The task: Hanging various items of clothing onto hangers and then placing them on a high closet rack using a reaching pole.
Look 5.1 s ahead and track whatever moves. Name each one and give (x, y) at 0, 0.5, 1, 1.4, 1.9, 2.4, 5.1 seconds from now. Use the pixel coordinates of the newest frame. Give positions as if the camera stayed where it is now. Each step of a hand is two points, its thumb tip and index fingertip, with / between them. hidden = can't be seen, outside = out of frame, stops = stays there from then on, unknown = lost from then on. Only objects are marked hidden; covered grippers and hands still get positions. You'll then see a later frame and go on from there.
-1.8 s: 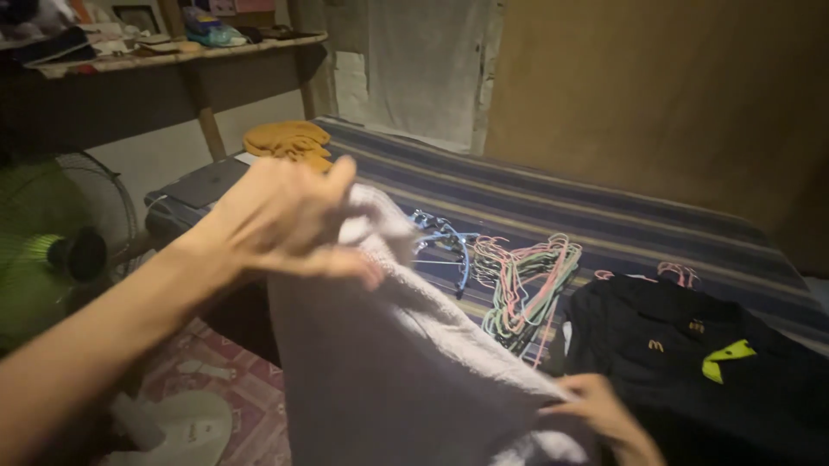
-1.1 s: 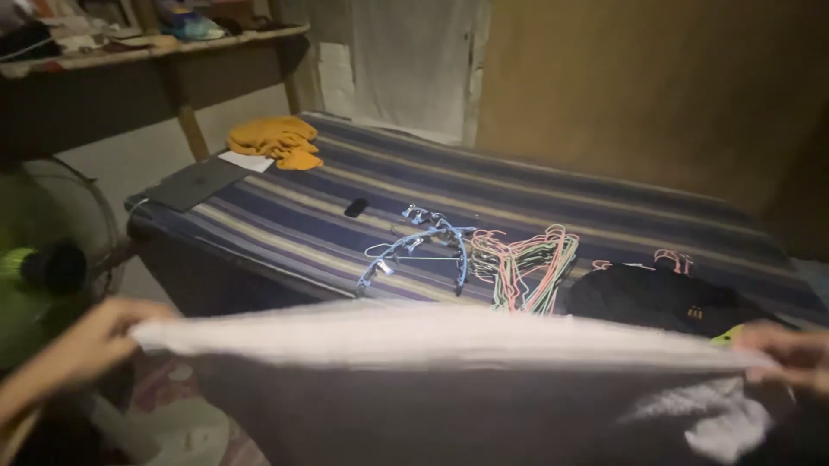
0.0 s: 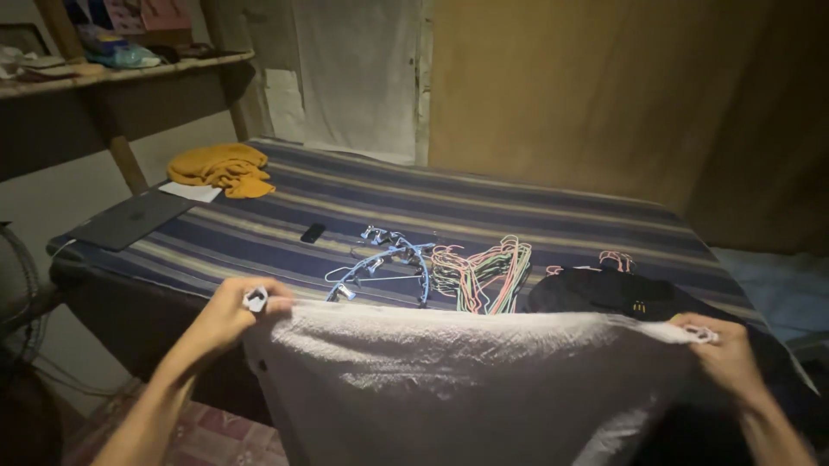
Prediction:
pale pink towel: (466, 386) (466, 371) (477, 348) (484, 346) (477, 348) (464, 355) hidden
left hand: (288, 305)/(287, 305) (344, 315)/(344, 275) (370, 253)/(376, 247) (405, 247)/(401, 256) (447, 253)/(429, 256) (431, 229)/(459, 210) unknown
right hand: (676, 344)/(663, 325) (601, 340)/(595, 312) (603, 280)/(596, 252) (577, 279)/(579, 262) (530, 281)/(535, 259) (462, 259)/(468, 219) (392, 278)/(389, 274)

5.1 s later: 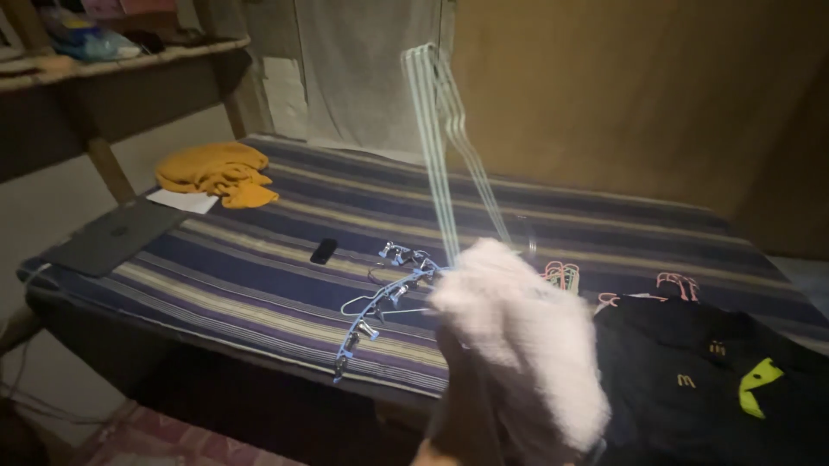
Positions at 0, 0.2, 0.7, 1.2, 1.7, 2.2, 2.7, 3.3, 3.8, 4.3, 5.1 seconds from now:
pale pink towel: hidden (537, 360) (515, 356) (495, 333) (465, 273) (408, 259) (354, 274) (168, 389) (367, 418) (452, 409) (473, 400)
light blue wire hanger: (460, 194) (459, 226) (454, 240) (463, 259) (383, 236) (484, 406) (429, 441) (416, 362) (392, 299) (476, 242) (519, 251)
right hand: (449, 386)/(441, 372) (424, 289)/(413, 293) (495, 373)/(485, 374) (498, 368)/(490, 357) (476, 414)/(481, 395) (464, 368)/(460, 371) (442, 377)/(424, 388) (428, 306)/(417, 329) (386, 240)/(399, 275) (473, 190)/(477, 207) (510, 194)/(519, 225)

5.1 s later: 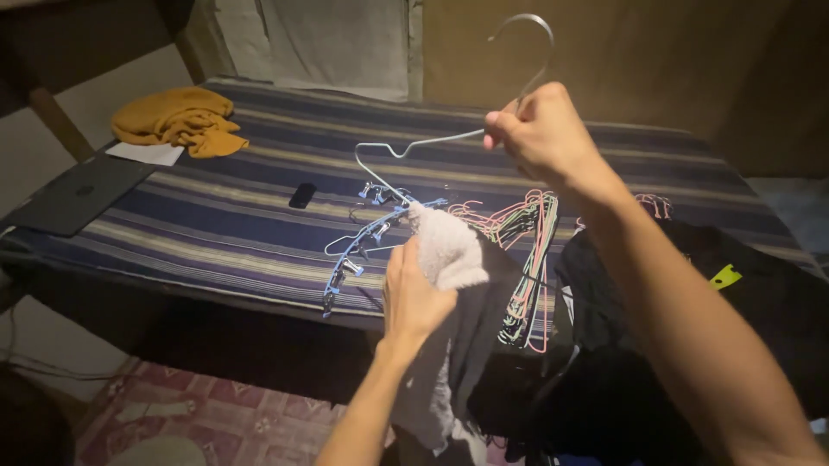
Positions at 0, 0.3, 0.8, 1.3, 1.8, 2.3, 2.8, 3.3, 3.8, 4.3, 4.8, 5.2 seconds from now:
pale pink towel: (460, 324) (450, 323) (424, 325) (424, 321) (432, 334) (431, 339) (378, 314) (405, 335) (395, 328) (390, 338) (410, 333) (419, 324)
light blue wire hanger: (499, 175) (481, 185) (460, 233) (470, 182) (443, 187) (479, 224) (471, 216) (436, 216) (429, 209) (418, 233) (405, 229) (404, 219)
left hand: (449, 284)/(409, 231) (434, 258)/(415, 217) (416, 239)/(393, 210) (384, 292)/(366, 260) (400, 269)/(378, 251) (394, 254)/(397, 259) (316, 241)/(302, 238) (387, 309)/(387, 266) (374, 312)/(356, 287) (355, 335)/(335, 301) (360, 338)/(327, 315) (375, 343)/(338, 313)
right hand: (488, 115)/(498, 147) (486, 139)/(485, 162) (456, 197)/(458, 216) (478, 134)/(481, 155) (431, 115)/(444, 145) (481, 171)/(504, 207) (495, 156)/(497, 189) (439, 151)/(449, 170) (487, 205)/(489, 201) (446, 290)/(417, 296) (479, 243)/(467, 252) (456, 256)/(452, 267)

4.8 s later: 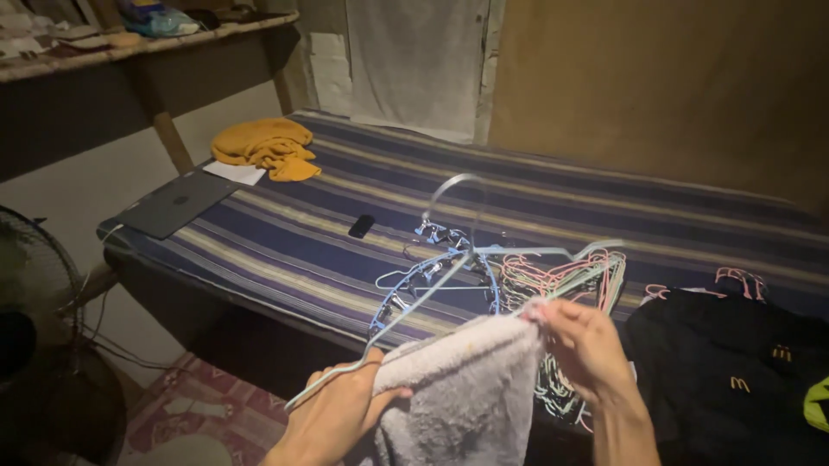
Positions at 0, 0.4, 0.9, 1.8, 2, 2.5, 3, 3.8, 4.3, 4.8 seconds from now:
pale pink towel: (460, 395) (470, 387) (498, 376) (484, 379) (469, 386) (483, 409) (434, 370) (428, 396) (433, 367) (428, 358)
light blue wire hanger: (466, 285) (468, 276) (466, 280) (465, 282) (462, 279) (473, 294) (452, 281) (451, 297) (457, 294) (464, 294)
left hand: (408, 393)/(379, 361) (424, 403)/(389, 362) (392, 390)/(361, 371) (379, 376)/(346, 364) (370, 369)/(336, 360) (410, 342)/(386, 320) (478, 378)/(470, 357) (457, 380)/(450, 372) (473, 391)/(468, 382) (461, 346)/(461, 355)
right hand: (542, 308)/(529, 316) (516, 318)/(511, 329) (605, 265)/(596, 276) (609, 259)/(593, 266) (615, 252)/(633, 241) (464, 259)/(463, 283) (453, 251)/(449, 271) (459, 271)/(448, 289) (468, 274)/(458, 292) (485, 284)/(471, 299)

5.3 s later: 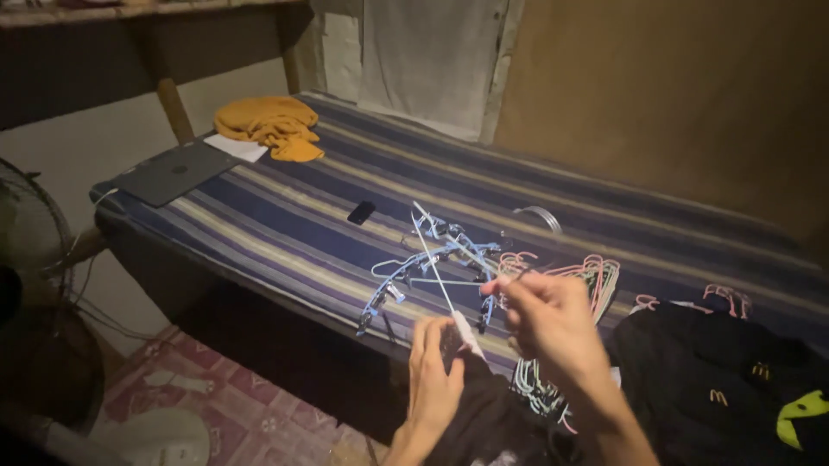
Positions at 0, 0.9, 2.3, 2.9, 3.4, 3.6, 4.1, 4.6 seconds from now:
pale pink towel: (486, 401) (442, 385) (508, 409) (481, 396) (480, 397) (496, 392) (447, 436) outside
light blue wire hanger: (479, 298) (499, 325) (497, 303) (500, 290) (493, 284) (513, 271) (440, 353) outside
left hand: (456, 348)/(447, 324) (409, 280)/(411, 293) (477, 381)/(483, 365) (554, 397)/(547, 391) (527, 358)/(501, 363) (478, 324)/(458, 329) (448, 324)/(429, 305) outside
right hand: (507, 280)/(489, 293) (526, 315)/(523, 340) (498, 289)/(505, 306) (516, 253)/(500, 267) (514, 251)/(509, 269) (527, 240)/(526, 256) (437, 308)/(436, 308) (110, 450)/(109, 452)

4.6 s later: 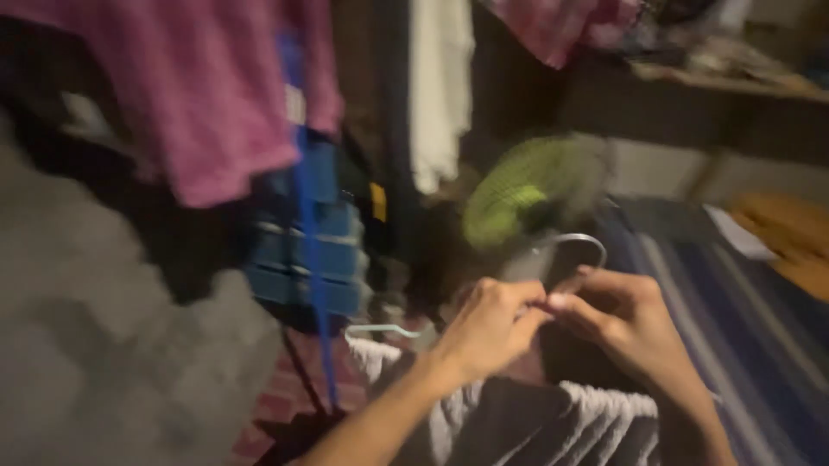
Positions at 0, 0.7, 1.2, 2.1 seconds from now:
pale pink towel: (512, 421) (243, 356) (180, 357) (199, 288)
light blue wire hanger: (525, 337) (238, 261) (119, 287) (158, 152)
blue reaching pole: (311, 227) (266, 161) (208, 161) (291, 247)
left hand: (545, 313)/(543, 308) (256, 209)/(249, 225) (116, 234)/(110, 248) (169, 79)/(163, 79)
right hand: (557, 307)/(552, 308) (294, 199)/(301, 197) (223, 243)/(230, 244) (353, 293)/(338, 299)

